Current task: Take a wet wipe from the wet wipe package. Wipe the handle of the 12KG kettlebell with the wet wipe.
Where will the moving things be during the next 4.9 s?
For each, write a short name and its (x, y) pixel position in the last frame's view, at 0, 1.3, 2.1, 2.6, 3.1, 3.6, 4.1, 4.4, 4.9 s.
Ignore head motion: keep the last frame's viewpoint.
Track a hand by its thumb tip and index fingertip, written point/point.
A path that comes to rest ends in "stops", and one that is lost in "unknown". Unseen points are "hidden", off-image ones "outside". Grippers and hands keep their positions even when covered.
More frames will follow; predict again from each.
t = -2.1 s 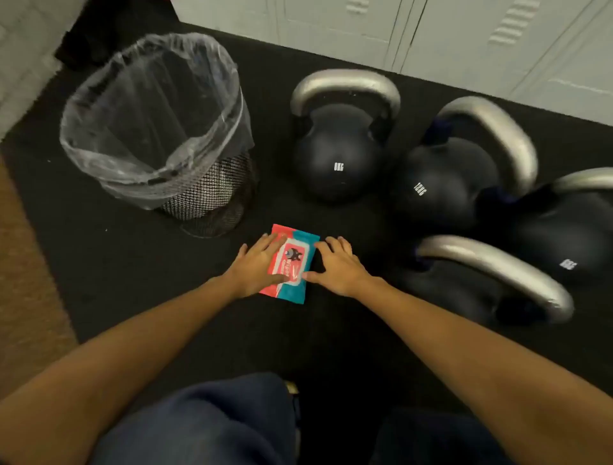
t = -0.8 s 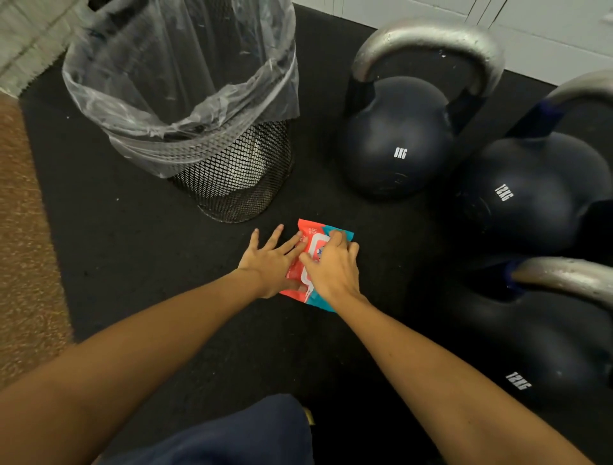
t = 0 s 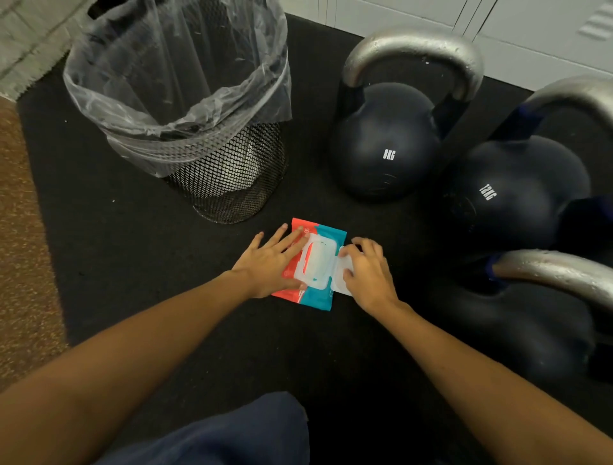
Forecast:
white wet wipe: (317, 259) (327, 251) (377, 289) (336, 311) (335, 311) (366, 239) (506, 160) outside outside
left hand: (306, 285)/(307, 230) (305, 285)/(311, 234) (304, 286)/(310, 232) (306, 293)/(304, 232) (294, 283)/(310, 243) (365, 214)/(371, 207) (488, 151)/(492, 151) outside outside
right hand: (345, 268)/(342, 246) (348, 238)/(349, 234) (370, 265)/(371, 267) (323, 285)/(321, 250) (318, 289)/(322, 266) (358, 226)/(350, 198) (506, 162)/(518, 108) outside outside

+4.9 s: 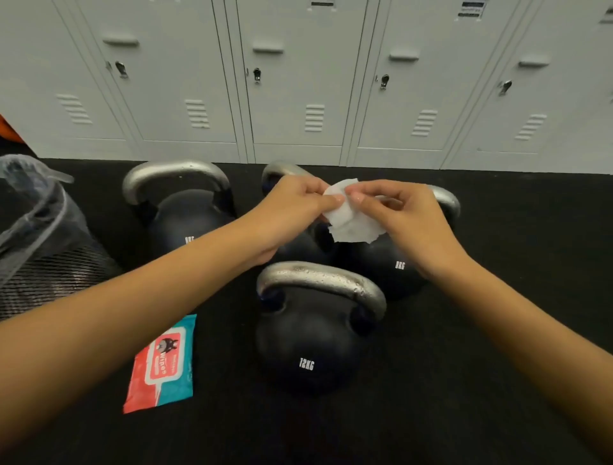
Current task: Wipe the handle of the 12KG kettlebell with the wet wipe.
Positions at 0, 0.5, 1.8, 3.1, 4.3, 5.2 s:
white wet wipe: (351, 213) (402, 254) (380, 302) (371, 318) (379, 298) (376, 291)
left hand: (340, 197)/(344, 201) (308, 305)/(310, 242) (271, 300)/(264, 267) (274, 305)/(271, 269) (277, 300)/(277, 267) (277, 299)/(274, 267)
right hand: (356, 197)/(345, 191) (416, 245)/(414, 232) (387, 285)/(354, 287) (375, 319)/(385, 296) (369, 316)/(386, 285) (392, 296)/(372, 272)

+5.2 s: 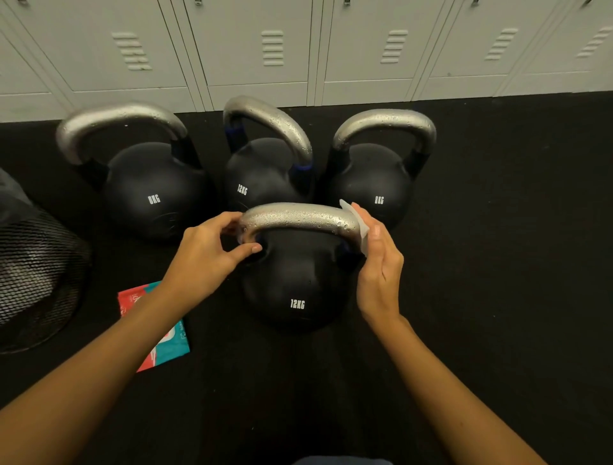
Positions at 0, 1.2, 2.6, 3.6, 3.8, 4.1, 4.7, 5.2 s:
white wet wipe: (358, 224) (347, 216) (360, 248) (349, 231) (347, 233) (331, 219) (325, 223) (368, 246)
right hand: (375, 226)/(353, 207) (351, 233)/(351, 207) (358, 253)/(366, 225) (353, 248)/(357, 216) (349, 246)/(356, 215) (337, 225)/(332, 201) (332, 232)/(329, 204) (366, 223)/(341, 229)

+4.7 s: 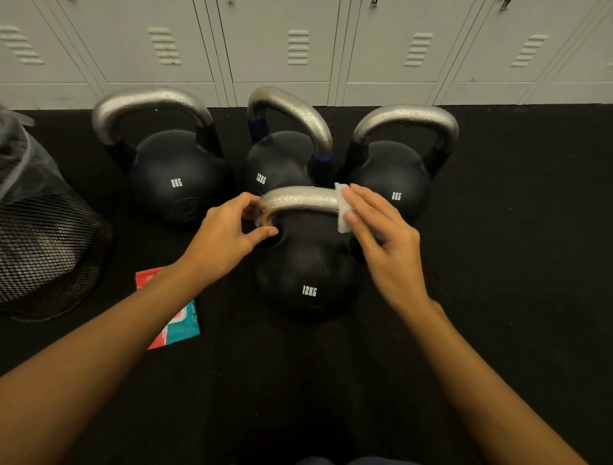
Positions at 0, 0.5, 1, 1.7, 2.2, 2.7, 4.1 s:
white wet wipe: (343, 208) (384, 236) (382, 233) (378, 228) (342, 205) (339, 195) (322, 193)
left hand: (277, 230)/(270, 202) (277, 231)/(271, 202) (276, 229)/(270, 200) (265, 228)/(258, 196) stops
right hand: (350, 217)/(347, 190) (383, 213)/(357, 218) (384, 219)/(369, 201) (377, 203)/(352, 208) (352, 210)/(340, 184) (345, 182)/(355, 218) (330, 180)/(320, 198)

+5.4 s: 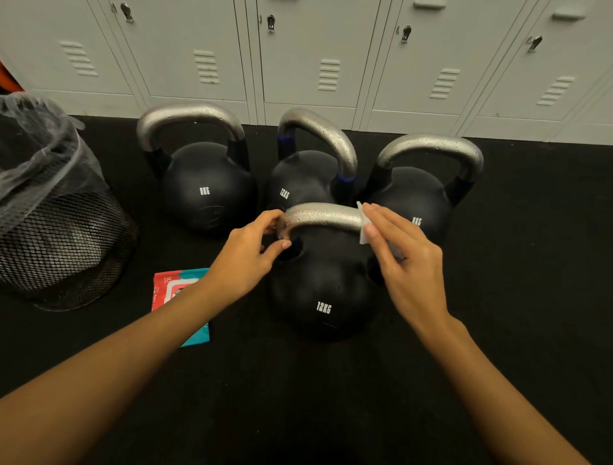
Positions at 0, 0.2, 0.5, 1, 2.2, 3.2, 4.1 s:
white wet wipe: (364, 224) (347, 219) (385, 234) (337, 230) (354, 220) (296, 205) (315, 216)
right hand: (368, 230)/(367, 204) (351, 238)/(348, 209) (382, 244)/(386, 212) (336, 195)/(348, 221) (357, 235)/(358, 206) (303, 193)/(303, 208) (324, 230)/(315, 197)

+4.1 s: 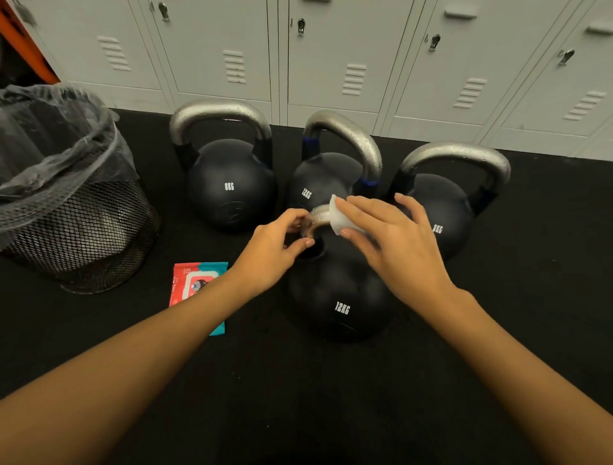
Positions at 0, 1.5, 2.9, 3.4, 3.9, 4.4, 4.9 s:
white wet wipe: (341, 217) (379, 221) (311, 226) (314, 224) (343, 217) (322, 229) (304, 239)
left hand: (311, 239)/(310, 210) (364, 183)/(371, 174) (313, 201)/(333, 210) (311, 211)/(320, 202) (363, 218)/(367, 191) (319, 201)/(339, 201) (305, 211)/(330, 224)
right hand: (349, 231)/(342, 197) (372, 186)/(367, 159) (390, 197)/(387, 231) (388, 198)/(389, 232) (405, 188)/(369, 214) stops

